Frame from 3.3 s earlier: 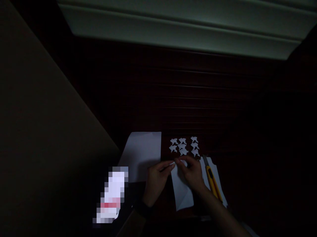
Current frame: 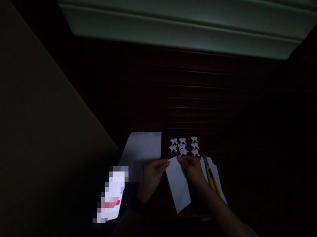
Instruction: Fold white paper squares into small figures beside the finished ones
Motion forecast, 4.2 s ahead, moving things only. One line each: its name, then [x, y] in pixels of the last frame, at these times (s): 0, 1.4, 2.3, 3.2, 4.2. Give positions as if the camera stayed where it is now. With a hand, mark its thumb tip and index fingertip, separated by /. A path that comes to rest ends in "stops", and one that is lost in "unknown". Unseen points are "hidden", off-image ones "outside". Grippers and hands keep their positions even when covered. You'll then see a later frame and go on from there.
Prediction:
folded white paper: [178, 184] [175, 178] [167, 184] [164, 179] [169, 187]
left hand: [169, 163]/[169, 160] [164, 159]/[164, 155] [161, 161]/[160, 167] [160, 166]/[161, 167] [167, 175]/[167, 175]
right hand: [180, 158]/[179, 162] [177, 162]/[181, 170] [175, 174]/[179, 181] [190, 168]/[192, 175] [187, 181]/[185, 184]

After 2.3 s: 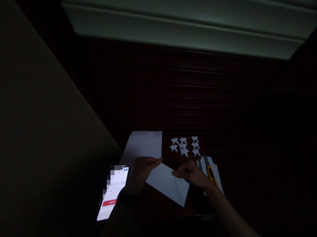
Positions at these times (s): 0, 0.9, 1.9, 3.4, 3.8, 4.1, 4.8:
folded white paper: [167, 182] [165, 178] [170, 186] [185, 183] [175, 187] [167, 161] [173, 162]
left hand: [162, 160]/[161, 166] [161, 165]/[161, 166] [168, 174]/[168, 174] [169, 169]/[171, 167] [174, 177]/[173, 181] [163, 158]/[165, 159] [181, 174]/[170, 150]
right hand: [175, 173]/[179, 180] [191, 168]/[193, 175] [188, 180]/[186, 183] [188, 175]/[190, 178] [187, 172]/[188, 176] [193, 154]/[189, 155] [177, 161]/[178, 167]

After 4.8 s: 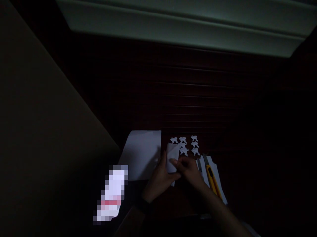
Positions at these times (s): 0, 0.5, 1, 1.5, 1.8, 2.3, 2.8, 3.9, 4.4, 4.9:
folded white paper: [172, 162] [172, 165] [172, 160] [174, 164] [176, 168] [174, 169] [170, 159] [174, 169] stops
left hand: [180, 174]/[168, 150] [180, 175]/[175, 152] [168, 160]/[166, 151] [168, 163]/[170, 163] [169, 166]/[171, 163] [164, 159]/[168, 156] [163, 157]/[162, 155] [169, 161]/[169, 157] stops
right hand: [176, 161]/[177, 167] [175, 163]/[176, 165] [180, 159]/[178, 162] [180, 166]/[177, 158] [181, 167]/[177, 160] [182, 164]/[178, 163] [181, 162]/[174, 156] [179, 160]/[178, 156] stops

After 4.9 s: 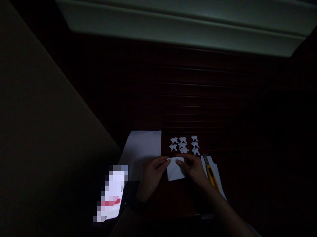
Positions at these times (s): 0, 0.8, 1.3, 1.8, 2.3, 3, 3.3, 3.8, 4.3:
right hand: [179, 161]/[178, 156] [179, 161]/[177, 157] [179, 161]/[177, 157] [179, 161]/[178, 157] [180, 160]/[181, 160] [182, 158]/[181, 162] [181, 160]/[182, 165] [179, 161]/[181, 168] [178, 163]/[183, 171]

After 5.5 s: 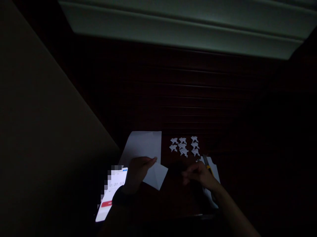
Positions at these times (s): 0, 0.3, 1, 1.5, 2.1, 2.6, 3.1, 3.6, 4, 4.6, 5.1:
folded white paper: [156, 175] [171, 182] [162, 176] [174, 174] [183, 177] [181, 172] [172, 165] [172, 163] [173, 163] [172, 166] [168, 163]
left hand: [159, 160]/[157, 166] [174, 167]/[174, 170] [161, 159]/[160, 164] [169, 163]/[171, 166] [171, 172]/[174, 174] [172, 165]/[174, 169] [162, 160]/[165, 160] [163, 157]/[164, 158] [163, 158]/[165, 154] [167, 166]/[170, 158] [165, 160]/[167, 158]
right hand: [183, 172]/[183, 180] [176, 171]/[173, 175] [181, 172]/[177, 177] [177, 162]/[177, 167] [183, 162]/[186, 168] [183, 158]/[184, 165] [183, 174]/[179, 154] [182, 163]/[178, 160] [183, 160]/[179, 158] [183, 160]/[178, 160] [185, 167]/[180, 152]

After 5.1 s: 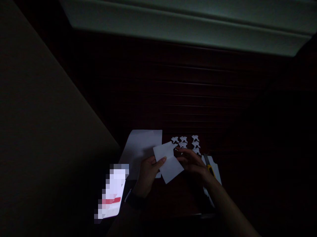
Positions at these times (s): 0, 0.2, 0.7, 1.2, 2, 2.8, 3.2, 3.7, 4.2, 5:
folded white paper: [168, 162] [169, 164] [171, 167] [176, 151] [175, 154] [176, 154] [178, 154] [173, 152] [175, 159] [174, 161]
left hand: [166, 159]/[167, 157] [167, 160]/[169, 157] [167, 159]/[172, 157] [168, 162]/[161, 144] [177, 168]/[179, 161] [174, 167]/[176, 170] [174, 164]/[174, 169] [172, 162]/[170, 160] [171, 162]/[171, 160] [171, 162]/[172, 161]
right hand: [186, 167]/[181, 151] [187, 173]/[179, 160] [179, 186]/[172, 181] [183, 161]/[179, 162] [182, 159]/[179, 166] [184, 158]/[179, 160] [183, 158]/[180, 160] [182, 159]/[182, 165] [181, 159]/[182, 150] [179, 160]/[179, 160]

